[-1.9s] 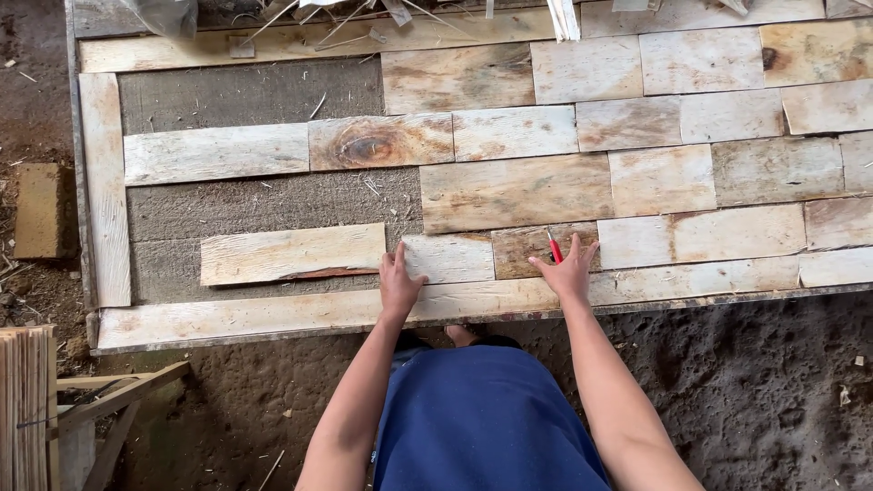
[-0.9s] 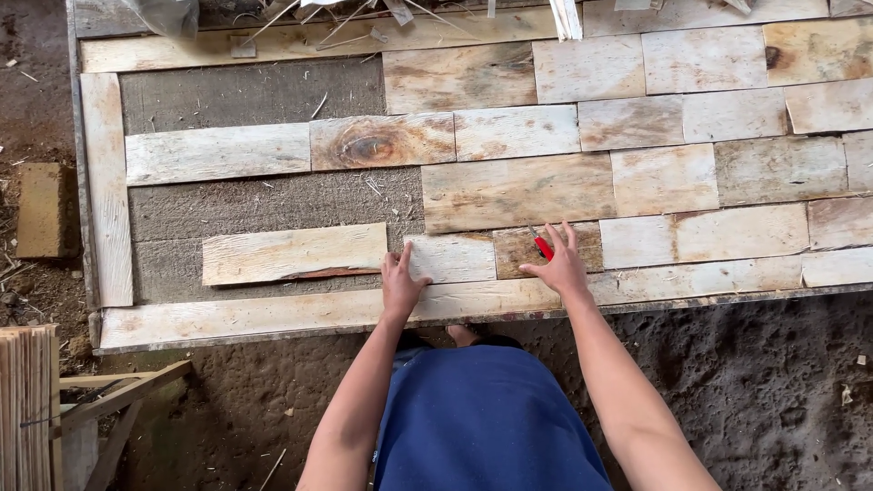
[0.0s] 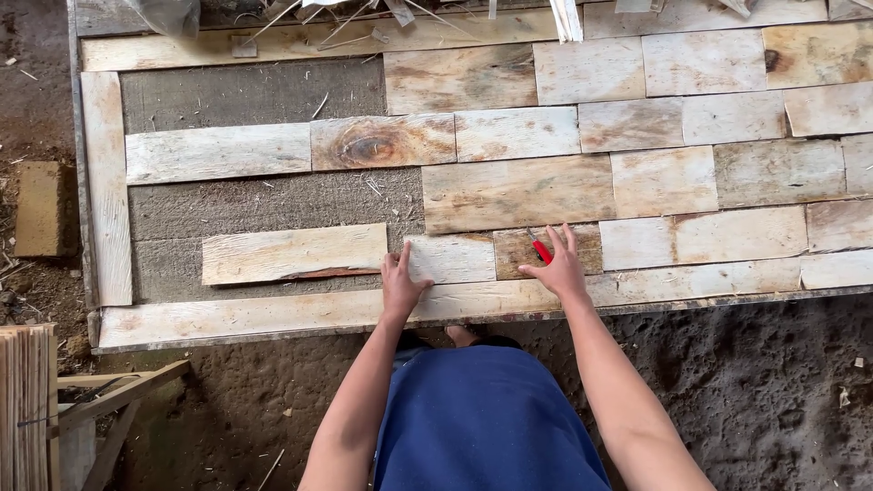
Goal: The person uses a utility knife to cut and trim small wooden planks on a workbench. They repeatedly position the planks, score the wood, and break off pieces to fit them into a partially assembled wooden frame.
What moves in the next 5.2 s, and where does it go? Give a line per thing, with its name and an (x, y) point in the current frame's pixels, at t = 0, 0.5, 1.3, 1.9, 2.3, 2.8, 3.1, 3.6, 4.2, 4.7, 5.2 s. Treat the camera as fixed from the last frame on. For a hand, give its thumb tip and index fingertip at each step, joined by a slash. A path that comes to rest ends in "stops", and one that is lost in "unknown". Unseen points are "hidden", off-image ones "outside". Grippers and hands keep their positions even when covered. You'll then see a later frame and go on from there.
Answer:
red utility knife: (542, 250) (520, 254) (509, 258) (510, 258) (489, 252) (410, 253) (402, 252) (402, 253) (413, 269) stops
pale plank with dark bark edge: (295, 255) (295, 255) (295, 255) (295, 255) (295, 255) (301, 256) (303, 255) (299, 259) (311, 267) stops
left hand: (433, 286)/(408, 242) (426, 278)/(401, 245) (430, 292)/(405, 247) (429, 291)/(403, 246) (402, 271)/(383, 247) (255, 277)/(229, 266) (241, 277)/(202, 266) (243, 283)/(198, 265) (254, 291)/(212, 273) (257, 293)/(216, 273) (258, 299)/(214, 273)
right hand: (517, 273)/(546, 230) (505, 266)/(506, 263) (496, 273)/(497, 269) (497, 270)/(497, 270) (474, 260)/(476, 264) (394, 262)/(397, 260) (390, 261)/(393, 260) (390, 265)/(391, 262) (399, 277)/(403, 271) stops

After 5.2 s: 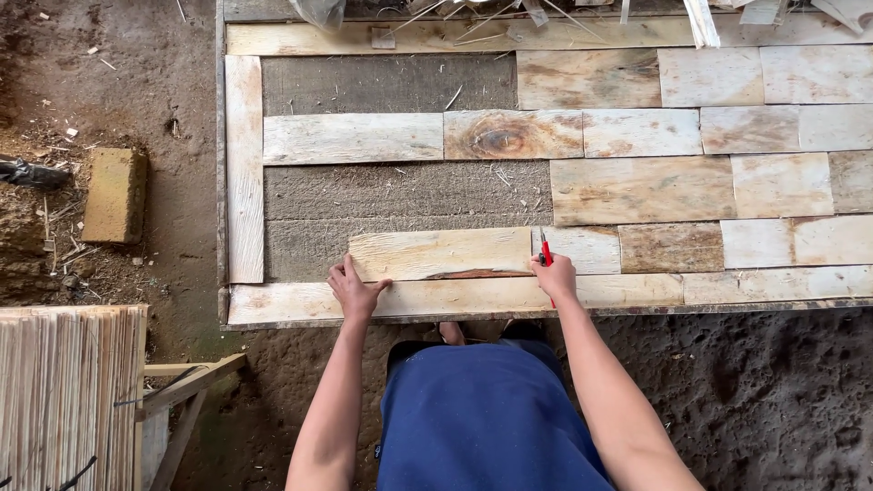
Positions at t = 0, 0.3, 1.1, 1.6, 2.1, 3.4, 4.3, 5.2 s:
red utility knife: (547, 258) (548, 259) (548, 259) (551, 260) (560, 266) outside outside (664, 98)
plank with round knot and gray corner: outside outside outside outside outside outside outside (541, 157)
left hand: (390, 282)/(348, 254) (390, 283)/(350, 256) (392, 283)/(349, 256) (385, 270)/(351, 258) (402, 245)/(395, 229) (423, 181)/(403, 176) (425, 184)/(402, 174) (530, 165)/(513, 160)
right hand: (533, 267)/(532, 260) (534, 268)/(532, 261) (533, 268)/(532, 261) (534, 267)/(534, 262) (538, 269)/(544, 273) outside/(574, 2) outside (641, 81)/(646, 77)

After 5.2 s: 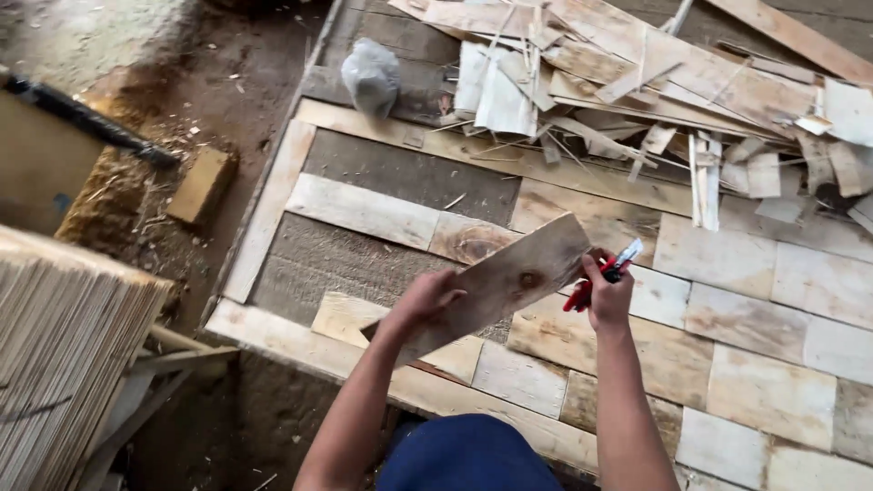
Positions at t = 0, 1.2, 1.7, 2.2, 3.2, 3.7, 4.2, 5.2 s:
red utility knife: (600, 278) (453, 335) (357, 323) (337, 320) (361, 326) (338, 321) (322, 320) (323, 318)
plank with round knot and gray corner: (480, 291) (358, 256) (283, 270) (249, 284) (264, 311) (246, 289) (233, 283) (239, 283)
left hand: (465, 295)/(455, 284) (352, 268)/(347, 260) (256, 284)/(246, 280) (232, 297)/(237, 264) (247, 345)/(251, 289) (224, 320)/(238, 270) (209, 310)/(228, 265) (215, 309)/(236, 265)
right hand: (582, 256)/(590, 253) (432, 314)/(438, 312) (338, 306)/(351, 308) (317, 313)/(327, 309) (336, 316)/(351, 307) (321, 306)/(326, 302) (305, 307)/(316, 305) (309, 310)/(316, 305)

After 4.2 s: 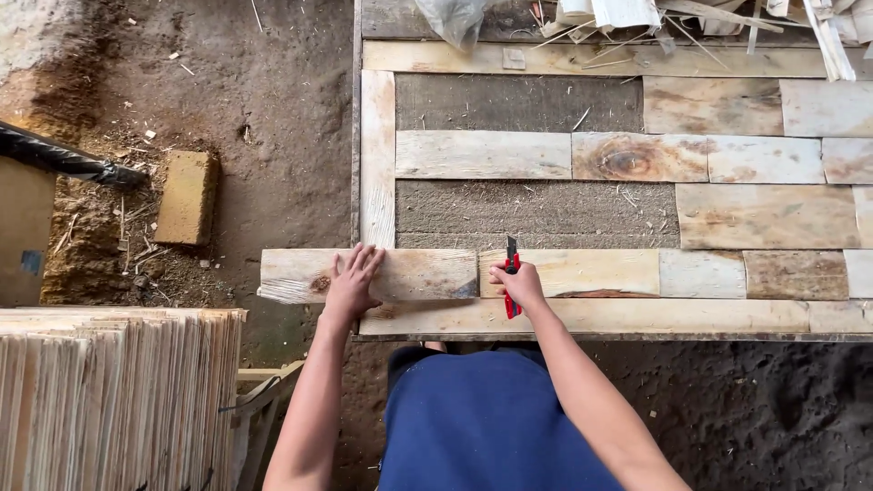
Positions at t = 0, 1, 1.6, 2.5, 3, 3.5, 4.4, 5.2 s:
red utility knife: (511, 278) (499, 277) (498, 276) (497, 274) (497, 275) (495, 274) (493, 272) (459, 282)
left hand: (377, 308)/(383, 253) (382, 305)/(388, 251) (383, 305)/(387, 251) (384, 304)/(389, 250) (384, 302)/(390, 250) (384, 302)/(389, 250) (383, 282)/(387, 259) (383, 281)/(373, 248)
right hand: (490, 270)/(492, 266) (481, 275)/(482, 269) (479, 273)/(481, 270) (479, 273)/(481, 271) (478, 273)/(480, 271) (479, 273)/(481, 271) (478, 273)/(480, 272) (445, 272)/(449, 277)

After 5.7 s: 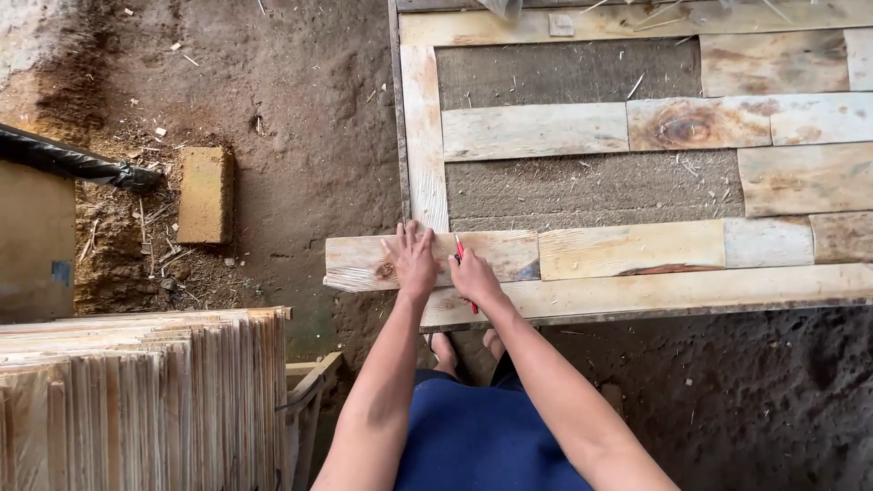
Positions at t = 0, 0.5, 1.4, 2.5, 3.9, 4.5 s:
red utility knife: (464, 269) (458, 270) (460, 281) (467, 318) (628, 243) (736, 170)
plank with round knot and gray corner: (431, 261) (432, 260) (434, 259) (434, 259) (544, 212) (585, 197)
left hand: (439, 271)/(430, 237) (442, 262)/(432, 240) (437, 264)/(433, 236) (445, 266)/(433, 234) (546, 248)/(534, 186) (593, 226)/(580, 168)
right hand: (451, 254)/(462, 264) (443, 259)/(455, 264) (446, 270)/(458, 274) (460, 300)/(465, 308) (627, 223)/(615, 231) (718, 150)/(716, 161)

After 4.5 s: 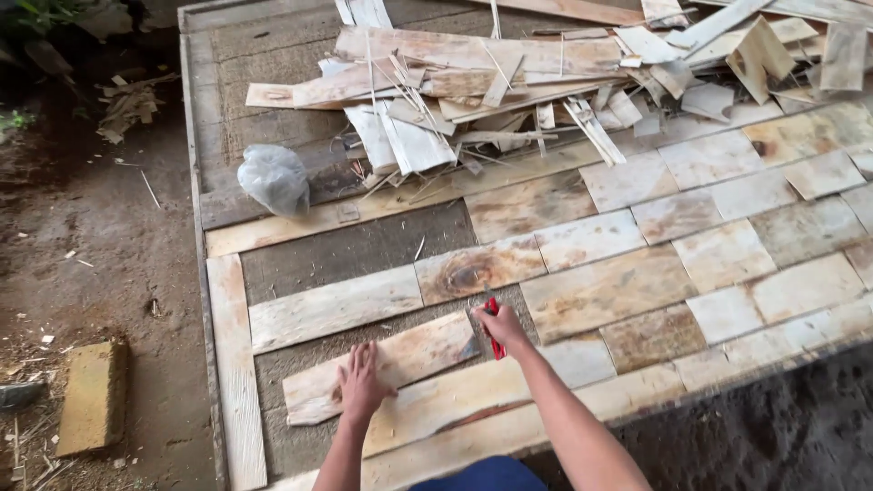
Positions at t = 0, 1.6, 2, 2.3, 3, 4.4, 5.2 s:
red utility knife: (494, 325) (508, 116) (472, 222) (476, 315) (480, 364) (557, 341) (504, 357)
plank with round knot and gray corner: (382, 368) (389, 356) (384, 366) (382, 362) (374, 365) (450, 339) (442, 339)
narrow flat straightedge strip: (502, 79) (481, 41) (449, 150) (445, 252) (451, 297) (547, 275) (456, 314)
left hand: (396, 394)/(372, 342) (365, 360)/(370, 345) (393, 390)/(371, 341) (392, 391)/(371, 338) (388, 395)/(367, 342) (457, 366)/(443, 318) (454, 366)/(430, 320)
right hand: (474, 310)/(476, 319) (493, 104)/(500, 100) (456, 214)/(460, 210) (455, 310)/(461, 301) (459, 351)/(469, 340) (536, 333)/(545, 324) (480, 359)/(482, 348)

